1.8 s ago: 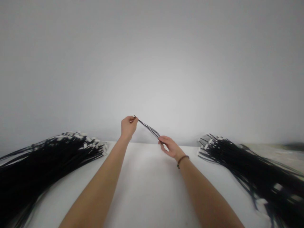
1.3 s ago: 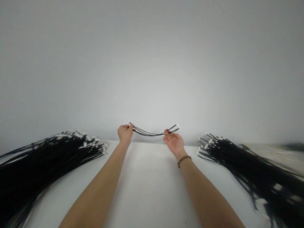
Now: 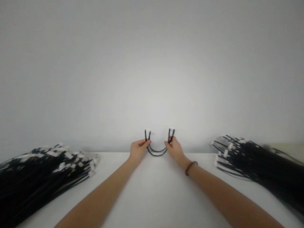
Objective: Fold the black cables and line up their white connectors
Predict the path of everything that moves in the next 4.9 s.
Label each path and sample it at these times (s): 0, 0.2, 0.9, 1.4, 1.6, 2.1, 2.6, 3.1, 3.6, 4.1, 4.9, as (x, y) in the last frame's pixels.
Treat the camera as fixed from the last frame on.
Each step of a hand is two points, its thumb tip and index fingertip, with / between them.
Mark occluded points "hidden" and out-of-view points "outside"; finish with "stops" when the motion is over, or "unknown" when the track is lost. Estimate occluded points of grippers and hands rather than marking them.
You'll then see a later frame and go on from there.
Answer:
black cable with white connectors: (157, 153) (157, 153) (159, 165) (160, 167) (162, 167) (162, 168) (162, 169) (163, 168) (150, 161) (151, 155) (161, 176)
left hand: (151, 141)/(151, 140) (146, 139)/(146, 138) (152, 143)/(152, 143) (154, 146)/(155, 144) (156, 148)/(157, 145) (157, 149)/(158, 146) (157, 150)/(159, 147) (157, 149)/(158, 145) (137, 139)/(140, 140) (135, 139)/(137, 137) (157, 155)/(159, 154)
right hand: (167, 141)/(169, 138) (172, 136)/(172, 139) (165, 147)/(162, 148) (165, 150)/(163, 146) (165, 151)/(165, 147) (164, 152)/(165, 149) (164, 152)/(165, 149) (164, 152)/(166, 149) (164, 151)/(166, 148) (168, 142)/(166, 142) (163, 152)/(162, 154)

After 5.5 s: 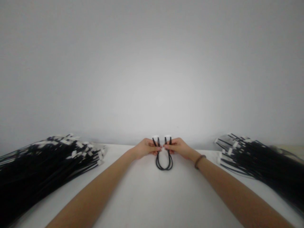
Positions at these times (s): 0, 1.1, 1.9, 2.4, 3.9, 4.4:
black cable with white connectors: (164, 169) (164, 169) (163, 169) (181, 179) (172, 183) (172, 184)
left hand: (161, 149)/(163, 148) (162, 150)/(162, 149) (152, 165)/(169, 155) (167, 153)/(168, 156) (166, 147)/(163, 150) (167, 149)/(163, 152)
right hand: (166, 147)/(165, 149) (166, 147)/(165, 150) (170, 141)/(167, 138) (169, 143)/(166, 142) (168, 143)/(170, 147) (168, 144)/(171, 147)

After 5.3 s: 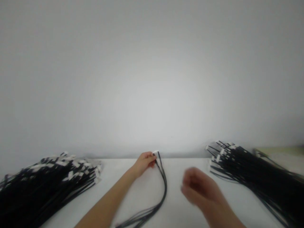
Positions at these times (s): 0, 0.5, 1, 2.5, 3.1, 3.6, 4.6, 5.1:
black cable with white connectors: (165, 190) (165, 191) (165, 192) (169, 198) (169, 200) stops
left hand: (157, 157)/(154, 160) (158, 157)/(155, 161) (158, 156)/(155, 161) (163, 159)/(162, 165) (163, 160)/(161, 166) stops

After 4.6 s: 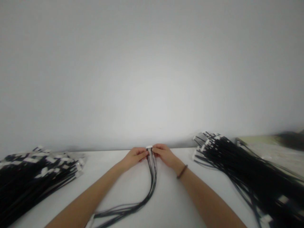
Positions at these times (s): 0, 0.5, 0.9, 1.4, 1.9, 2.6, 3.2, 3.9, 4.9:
black cable with white connectors: (152, 190) (151, 191) (151, 191) (150, 191) (150, 192) (148, 191) (150, 194) (152, 193) (148, 195)
left hand: (148, 152)/(147, 158) (149, 152)/(146, 159) (148, 152)/(147, 158) (148, 152)/(146, 159) (148, 152)/(147, 158) (144, 148)/(148, 150) (145, 150)/(146, 154) (145, 151)/(146, 153) (146, 151)/(149, 152)
right hand: (153, 150)/(153, 153) (152, 153)/(152, 153) (152, 153)/(152, 152) (152, 153)/(152, 151) (152, 152)/(151, 154) (149, 151)/(150, 156) (149, 154)/(148, 157) (150, 153)/(149, 155) (146, 160)/(147, 161)

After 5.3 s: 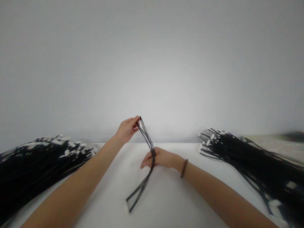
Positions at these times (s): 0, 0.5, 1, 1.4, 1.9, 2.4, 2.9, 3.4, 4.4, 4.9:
black cable with white connectors: (153, 162) (133, 143) (130, 147) (141, 138) (144, 150) (145, 153) (150, 159) (148, 162) (149, 162) (146, 160)
left hand: (139, 117)/(140, 120) (113, 111)/(112, 113) unknown
right hand: (146, 165)/(143, 167) (142, 175)/(138, 178) (137, 172)/(138, 144) (159, 137)/(156, 135) (158, 141)/(158, 139) (158, 137)/(157, 139) (157, 140)/(158, 142) (157, 142)/(160, 145) stops

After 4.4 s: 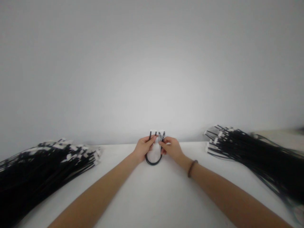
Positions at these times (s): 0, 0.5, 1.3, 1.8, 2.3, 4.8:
left hand: (156, 138)/(158, 137) (146, 136)/(146, 137) (150, 139)/(150, 141) (150, 140)/(150, 141) (151, 141)/(152, 143) (171, 202)/(181, 190)
right hand: (160, 142)/(164, 145) (160, 142)/(163, 145) (160, 143)/(163, 146) (160, 143)/(163, 146) (160, 144)/(163, 146) (282, 149)/(283, 154)

